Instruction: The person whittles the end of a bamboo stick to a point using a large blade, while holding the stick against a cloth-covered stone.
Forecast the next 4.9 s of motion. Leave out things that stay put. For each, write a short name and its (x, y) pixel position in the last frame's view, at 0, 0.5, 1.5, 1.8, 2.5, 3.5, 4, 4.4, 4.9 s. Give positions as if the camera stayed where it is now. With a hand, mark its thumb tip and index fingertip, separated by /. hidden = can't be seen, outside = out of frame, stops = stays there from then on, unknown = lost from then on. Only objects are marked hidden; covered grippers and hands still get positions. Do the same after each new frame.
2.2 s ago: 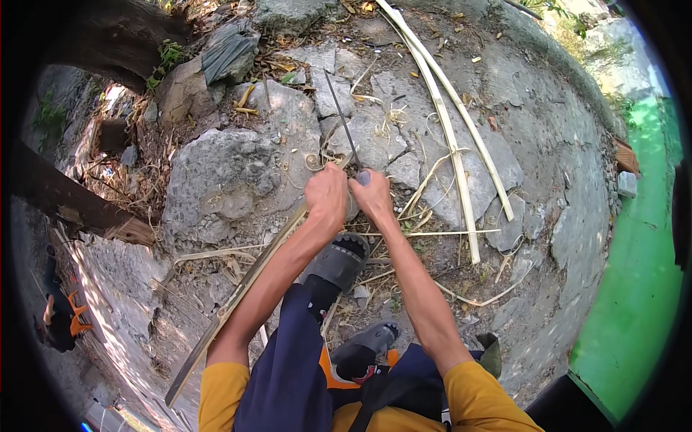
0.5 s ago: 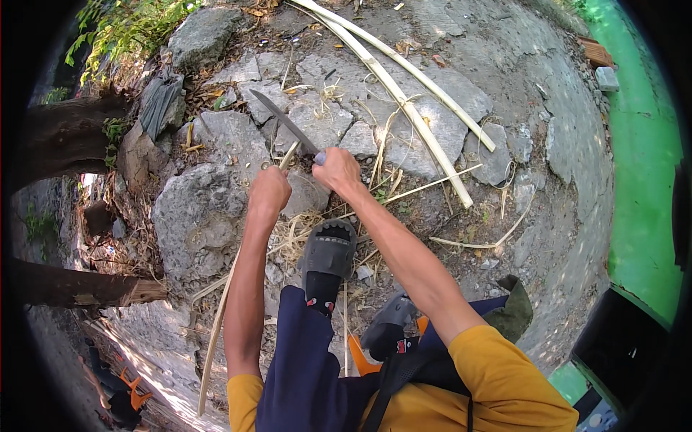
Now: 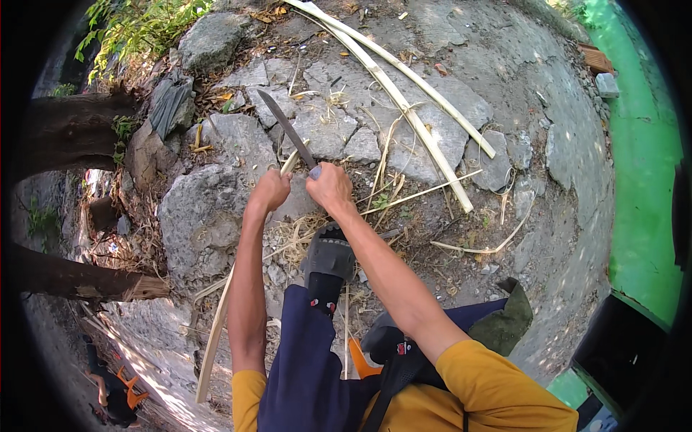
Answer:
large machete: (290, 131) (309, 129) hidden outside (542, 346) (410, 356) (407, 356) (407, 343) (404, 349)
pointed bamboo stick: (238, 257) (248, 279) outside outside outside (392, 412) (405, 413) (403, 408) (406, 403)
left hand: (291, 169)/(283, 182) (285, 186)/(284, 197) outside outside outside (405, 384)/(411, 394) (430, 384)/(417, 399) stops
right hand: (313, 176)/(320, 172) (329, 169)/(336, 169) outside outside (495, 386)/(488, 365) (443, 389)/(464, 366) (445, 380)/(465, 358) (446, 371)/(461, 353) (446, 375)/(459, 355)

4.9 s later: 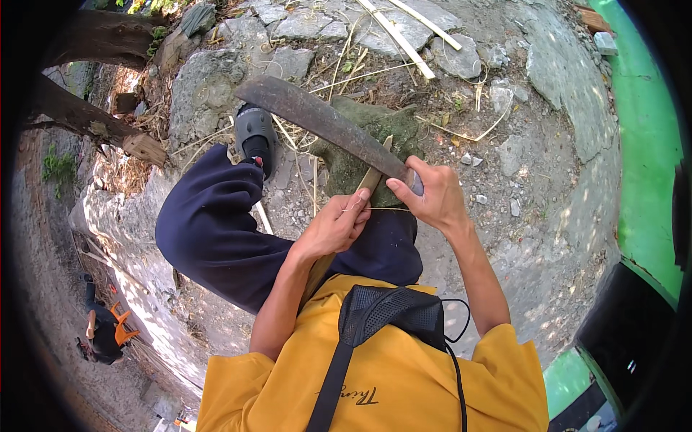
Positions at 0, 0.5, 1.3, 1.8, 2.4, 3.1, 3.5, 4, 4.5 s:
large machete: (333, 126) (340, 131) (343, 110) (343, 116) (410, 93) (337, 124) (331, 153) (334, 152) (335, 144)
pointed bamboo stick: (341, 225) (345, 227) (344, 227) (342, 223) (338, 223) (346, 215) (346, 210) stops
left hand: (366, 185)/(354, 218) (369, 186)/(358, 219) (367, 182)/(355, 214) (366, 183)/(355, 214) (359, 186)/(357, 205) (365, 184)/(360, 197) (361, 182)/(361, 184) stops
right hand: (388, 178)/(411, 174) (394, 177)/(416, 173) (389, 163)/(412, 162) (395, 162)/(416, 161) (419, 183)/(435, 175) (385, 180)/(414, 179) (382, 195)/(414, 184) (381, 198)/(414, 193) (382, 194)/(412, 191)

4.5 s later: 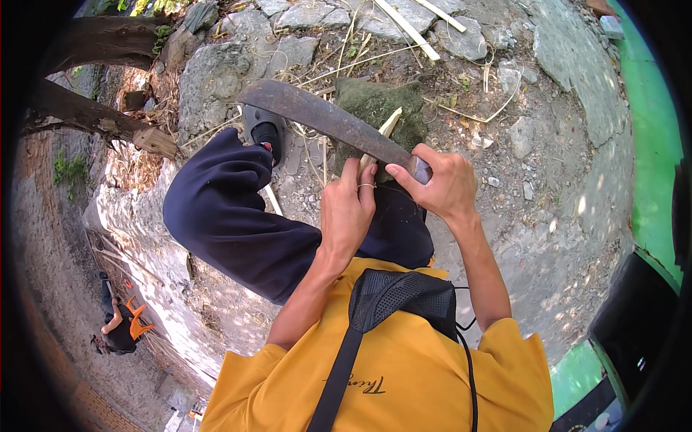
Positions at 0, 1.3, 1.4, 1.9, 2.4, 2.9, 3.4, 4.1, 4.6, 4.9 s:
large machete: (339, 123) (345, 100) (341, 116) (345, 101) (347, 97) (341, 119) (346, 92) (348, 105) (354, 87) (358, 84)
pointed bamboo stick: (357, 186) (359, 180) (357, 181) (360, 178) (361, 177) (357, 175) (359, 173) stops
right hand: (387, 170)/(418, 168) (390, 152)/(420, 161) (391, 156)/(421, 163) (389, 149)/(420, 156) (389, 148)/(418, 153) (390, 153)/(419, 155) (391, 141)/(418, 145) (392, 145)/(418, 154) (393, 143)/(420, 155) (396, 138)/(421, 150)

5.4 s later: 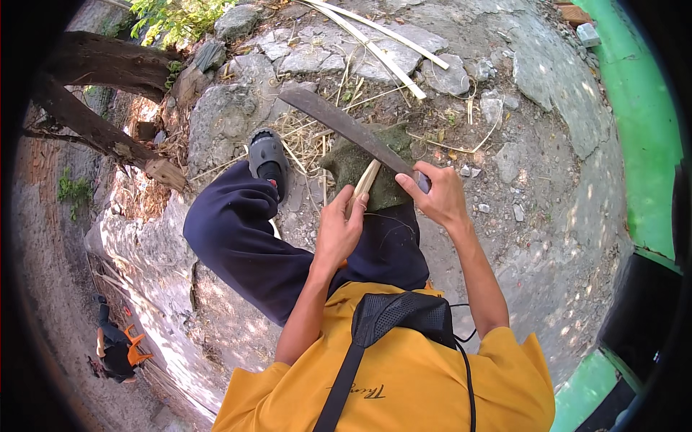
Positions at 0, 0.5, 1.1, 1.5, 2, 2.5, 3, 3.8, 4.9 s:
large machete: (357, 134) (344, 149) (341, 169) (348, 169) (353, 157) (384, 128) (403, 99) (313, 229) (309, 211)
pointed bamboo stick: (348, 212) (352, 210) (351, 212) (356, 216) (357, 222) (342, 239) (330, 266) (340, 231) (337, 229)
left hand: (366, 191)/(358, 203) (362, 185)/(362, 203) (364, 187)/(364, 207) (365, 195)/(361, 209) (358, 198)/(367, 210) (359, 214)/(357, 214) (326, 242)/(357, 238) (349, 217)/(349, 211) (340, 215)/(353, 225)
right hand: (398, 174)/(418, 182) (386, 183)/(409, 182) (389, 193)/(412, 189) (395, 203)/(420, 201) (394, 208)/(420, 198) (423, 216)/(430, 203) (427, 224)/(444, 217) (395, 219)/(399, 196) (392, 217)/(402, 205)

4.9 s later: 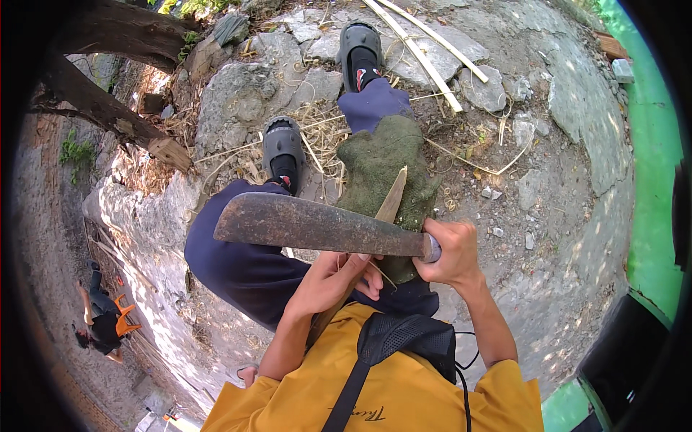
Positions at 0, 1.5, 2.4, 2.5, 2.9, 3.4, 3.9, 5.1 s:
large machete: (330, 229) (331, 240) (381, 123) (369, 168) (334, 236) (320, 226) (367, 106) (330, 215)
pointed bamboo stick: (361, 259) (360, 257) (364, 256) (362, 253) (366, 256) (363, 246) (363, 260) (366, 241)
left hand: (368, 245)/(379, 255) (356, 248)/(363, 244) (363, 237)/(366, 252) (360, 237)/(364, 250) (365, 245)/(372, 245) (359, 232)/(362, 247) (359, 241)/(364, 253) (362, 226)/(364, 239)
right hand: (419, 249)/(432, 239) (417, 258)/(426, 245) (443, 217)/(454, 199) (446, 239)/(457, 222) (422, 260)/(431, 249) (416, 247)/(424, 238) (432, 194)/(438, 184) (423, 240)/(430, 232)

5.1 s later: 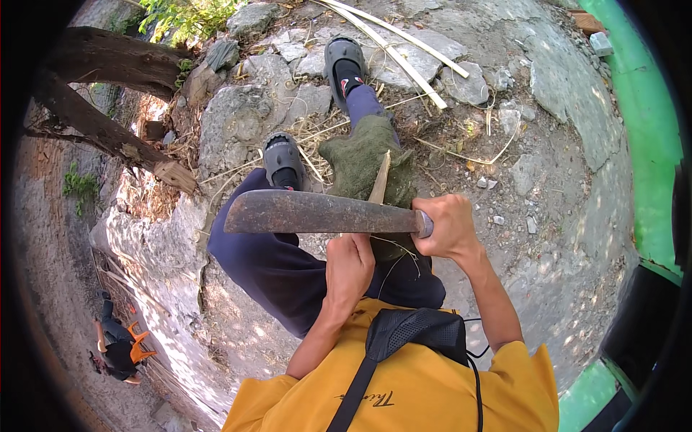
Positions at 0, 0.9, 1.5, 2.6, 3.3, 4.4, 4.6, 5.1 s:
large machete: (330, 214) (343, 219) (339, 216) (358, 221) (450, 76) (462, 83) (404, 174) (363, 228)
pointed bamboo stick: (365, 233) (377, 241) (377, 235) (386, 245) (384, 249) (380, 247) (383, 252) (387, 248)
left hand: (360, 218)/(364, 233) (376, 230)/(377, 246) (373, 223)/(376, 237) (384, 234)/(384, 244) (381, 233)/(381, 250) (378, 232)/(378, 247) (383, 236)/(382, 248) (381, 241)/(383, 244)
right hand: (419, 227)/(425, 218) (430, 239)/(437, 228) (427, 232)/(428, 220) (436, 246)/(438, 233) (465, 170)/(470, 165) (472, 169)/(480, 169) (456, 230)/(464, 219) (435, 254)/(440, 239)

